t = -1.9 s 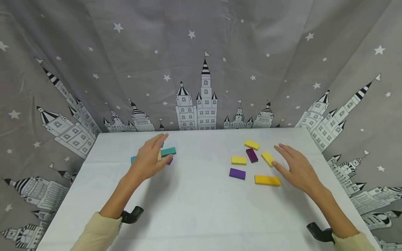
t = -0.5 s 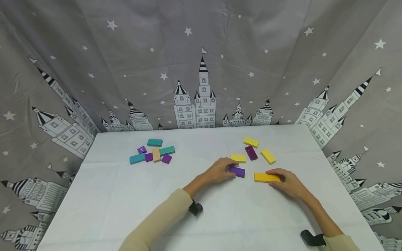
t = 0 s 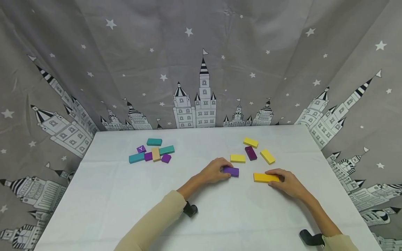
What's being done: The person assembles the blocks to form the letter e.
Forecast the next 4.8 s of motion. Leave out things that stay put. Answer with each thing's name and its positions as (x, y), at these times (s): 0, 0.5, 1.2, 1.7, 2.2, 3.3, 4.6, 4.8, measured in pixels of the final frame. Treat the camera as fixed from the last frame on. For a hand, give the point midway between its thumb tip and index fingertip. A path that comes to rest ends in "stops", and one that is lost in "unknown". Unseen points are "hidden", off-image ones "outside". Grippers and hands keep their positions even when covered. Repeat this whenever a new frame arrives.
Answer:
purple rectangular block: (231, 172) (209, 174) (196, 178) (196, 178) (196, 178) (197, 177) (202, 177) (202, 177)
long orange-yellow block: (266, 178) (266, 178) (264, 178) (240, 176) (223, 177) (217, 176) stops
left hand: (223, 171) (202, 174) (190, 178) (190, 178) (190, 178) (190, 177) (191, 182) (191, 186)

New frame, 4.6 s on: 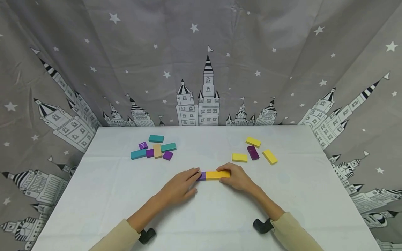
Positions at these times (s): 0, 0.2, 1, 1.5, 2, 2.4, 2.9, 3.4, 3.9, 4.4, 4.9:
short yellow block: (240, 158) (240, 158) (240, 158) (240, 158) (238, 158) (235, 159) (234, 159) (229, 162) stops
right hand: (211, 174) (211, 175) (220, 167) (241, 156) (237, 160) (233, 161) (229, 162) (224, 164) stops

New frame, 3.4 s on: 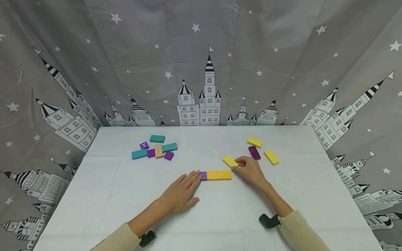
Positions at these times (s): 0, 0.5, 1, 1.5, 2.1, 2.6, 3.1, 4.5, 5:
dark plum block: (254, 153) (254, 153) (254, 153) (254, 153) (254, 152) (255, 153) (253, 154) (217, 151) (215, 153)
right hand: (226, 165) (224, 166) (224, 166) (224, 165) (247, 154) (248, 154) (247, 156) (213, 152) (212, 154)

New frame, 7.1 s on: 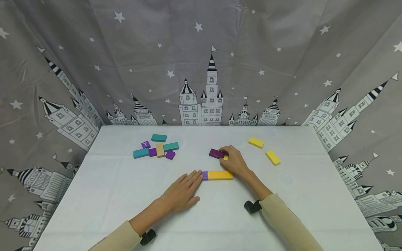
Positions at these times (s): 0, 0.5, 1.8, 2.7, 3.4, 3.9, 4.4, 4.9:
short yellow block: (273, 158) (273, 158) (273, 157) (268, 155) (237, 142) (216, 143) (205, 146) (202, 148)
right hand: (212, 155) (220, 152) (267, 158) (263, 156) (233, 144) (212, 143) (201, 145) (198, 148)

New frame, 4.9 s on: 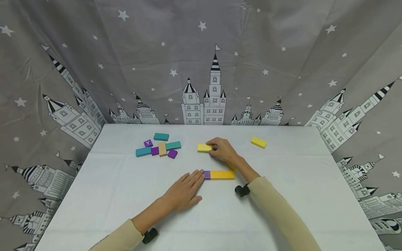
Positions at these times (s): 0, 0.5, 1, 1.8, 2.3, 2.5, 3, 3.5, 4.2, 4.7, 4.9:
right hand: (200, 147) (200, 149) (201, 150) (200, 150) (201, 148) (204, 147) (219, 147) (225, 159) (223, 168) unknown

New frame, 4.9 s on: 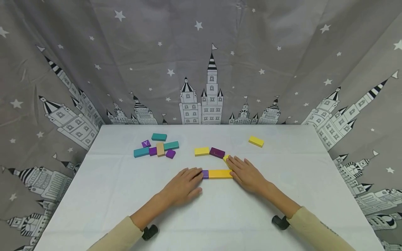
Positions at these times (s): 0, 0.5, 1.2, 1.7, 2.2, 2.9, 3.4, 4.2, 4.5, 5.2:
natural wood block: (160, 149) (160, 149) (160, 147) (160, 146) (159, 144) (184, 151) (187, 156) stops
left hand: (195, 181) (168, 153) (153, 148) (152, 148) (152, 146) (175, 152) (178, 157) (179, 157) (179, 156) (166, 143)

